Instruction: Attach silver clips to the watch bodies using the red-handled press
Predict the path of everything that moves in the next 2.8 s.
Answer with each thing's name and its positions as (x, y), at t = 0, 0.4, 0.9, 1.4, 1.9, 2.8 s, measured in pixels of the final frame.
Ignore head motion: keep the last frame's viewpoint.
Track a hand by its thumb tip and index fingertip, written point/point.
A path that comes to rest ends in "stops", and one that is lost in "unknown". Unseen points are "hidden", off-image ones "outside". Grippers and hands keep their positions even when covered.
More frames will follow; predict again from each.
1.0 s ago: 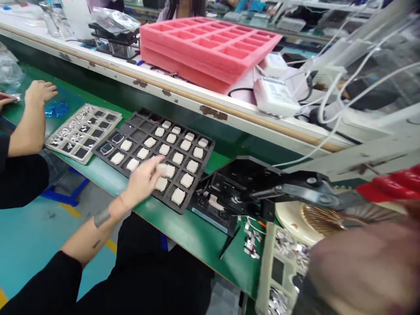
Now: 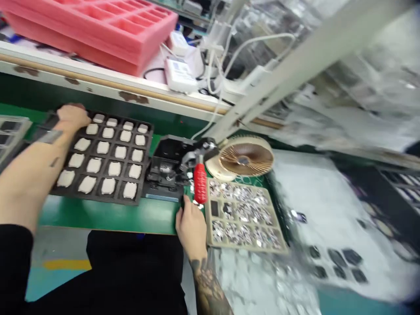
black tweezers: (182, 202) (197, 215) (196, 222) (193, 219) (198, 218) (330, 255)
watch body with yellow-marked battery: hidden (87, 149) (166, 207) stops
left hand: (99, 112)/(89, 114) (96, 153)/(94, 148) (172, 210)/(171, 201) (170, 212)/(171, 200) (169, 208)/(168, 197) (170, 210)/(165, 197)
right hand: (182, 208)/(182, 196) (197, 222)/(195, 214) (187, 219)/(184, 213) (182, 215)/(179, 211) (192, 217)/(190, 212) (319, 251)/(309, 247)

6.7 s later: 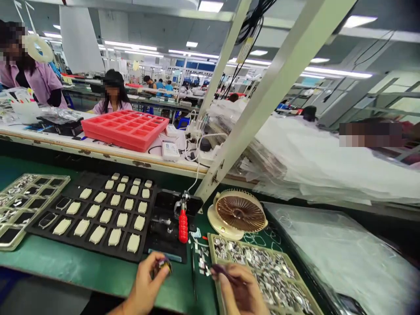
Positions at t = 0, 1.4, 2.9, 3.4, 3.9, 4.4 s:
watch body with yellow-marked battery: (163, 265) (162, 266) (159, 258) (164, 262) (152, 258) (136, 254)
purple watch back cover: (218, 270) (163, 263) (160, 256) (164, 260) (151, 258) (136, 253)
left hand: (168, 262)/(167, 261) (159, 270)/(163, 259) (161, 255)/(161, 254) (166, 262)/(161, 258) (153, 258)/(150, 253) (145, 258)/(143, 242)
right hand: (212, 270)/(216, 266) (168, 264)/(163, 262) (200, 247)/(197, 249) (174, 262)/(172, 256) (160, 266)/(159, 251) (172, 252)/(185, 234)

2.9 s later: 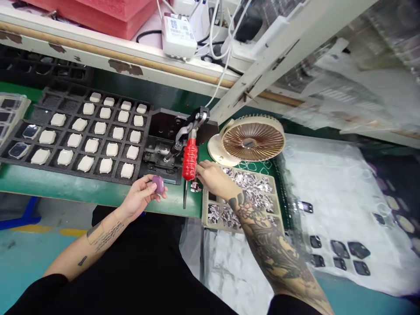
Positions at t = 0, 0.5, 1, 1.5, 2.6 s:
watch body with yellow-marked battery: (157, 186) (162, 189) (150, 186) (132, 184) (154, 170)
purple watch back cover: (158, 184) (162, 187) (149, 186) (132, 183) (154, 169)
left hand: (159, 184)/(159, 182) (164, 189)/(159, 185) (150, 187)/(148, 182) (142, 187)/(140, 172) (150, 177)/(160, 171)
right hand: (199, 173)/(195, 174) (173, 188)/(172, 185) (158, 191)/(157, 180) (172, 186)/(191, 168) (170, 173)/(166, 163)

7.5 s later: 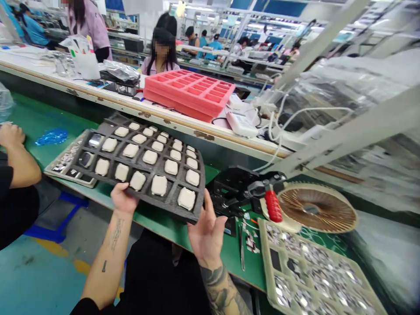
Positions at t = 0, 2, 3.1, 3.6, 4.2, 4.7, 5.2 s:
black tweezers: (241, 248) (269, 267) (265, 260) (275, 265) outside (246, 252) (243, 253)
black foam tray of white watches: (141, 164) (177, 172) stops
watch body with yellow-marked battery: (95, 140) (149, 210) (227, 243) (234, 241) (228, 241) (224, 245) (227, 247)
left hand: (128, 182)/(129, 164) (158, 212)/(146, 211) (235, 249)/(231, 236) (242, 242)/(235, 233) (233, 245)/(226, 236) (229, 251)/(226, 244) (228, 251)/(230, 246)
right hand: (220, 212)/(204, 189) (256, 261)/(257, 251) (249, 253)/(244, 248) (261, 260)/(255, 254) outside (251, 257)/(241, 242) (290, 246)/(281, 242)

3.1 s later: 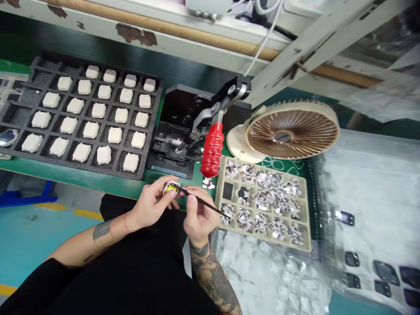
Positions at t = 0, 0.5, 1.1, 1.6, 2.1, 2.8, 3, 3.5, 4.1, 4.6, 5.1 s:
black tweezers: (202, 201) (216, 202) outside (197, 190) (194, 191) stops
watch body with yellow-marked battery: (171, 188) (179, 185) (179, 183) (174, 188) (177, 189) (178, 188) (179, 189) (177, 189) (172, 187) (172, 182) (171, 183)
left hand: (177, 193)/(179, 179) (184, 186)/(184, 176) (182, 187)/(180, 178) (177, 193)/(178, 186) (177, 193)/(181, 187) (180, 191)/(181, 192) (181, 193)/(181, 192) (181, 194)/(176, 198) (177, 191)/(173, 193) (180, 191)/(177, 173) (180, 194)/(169, 173)
right hand: (191, 195)/(187, 191) (206, 197)/(202, 192) outside (202, 193)/(194, 182) (247, 174)/(240, 172) (189, 189)/(184, 187) (191, 188)/(185, 186) (186, 189)/(183, 186) (175, 199)/(174, 186) (240, 272)/(238, 262) (259, 242)/(260, 237)

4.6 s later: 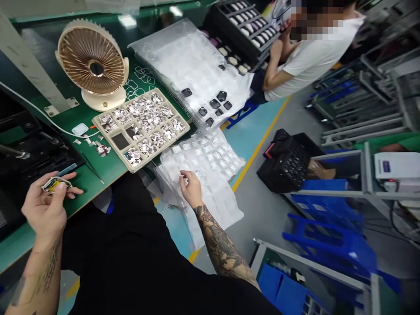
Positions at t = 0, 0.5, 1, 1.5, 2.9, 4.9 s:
watch body with yellow-marked battery: hidden hidden hidden hidden (26, 166) outside
purple watch back cover: hidden hidden hidden hidden (24, 165) outside
watch body with yellow-marked battery: (56, 185) (59, 186) (66, 180) (61, 180) (24, 208) hidden
white watch back cover: hidden hidden (153, 147) (60, 178) (22, 207) hidden
left hand: (71, 182)/(57, 172) (74, 185)/(50, 180) (74, 183)/(62, 172) (67, 184)/(64, 170) (31, 214)/(8, 198) outside
right hand: (180, 177)/(177, 173) (179, 149)/(179, 146) (153, 150)/(154, 143) (68, 182)/(53, 177) (53, 171)/(28, 168) unknown

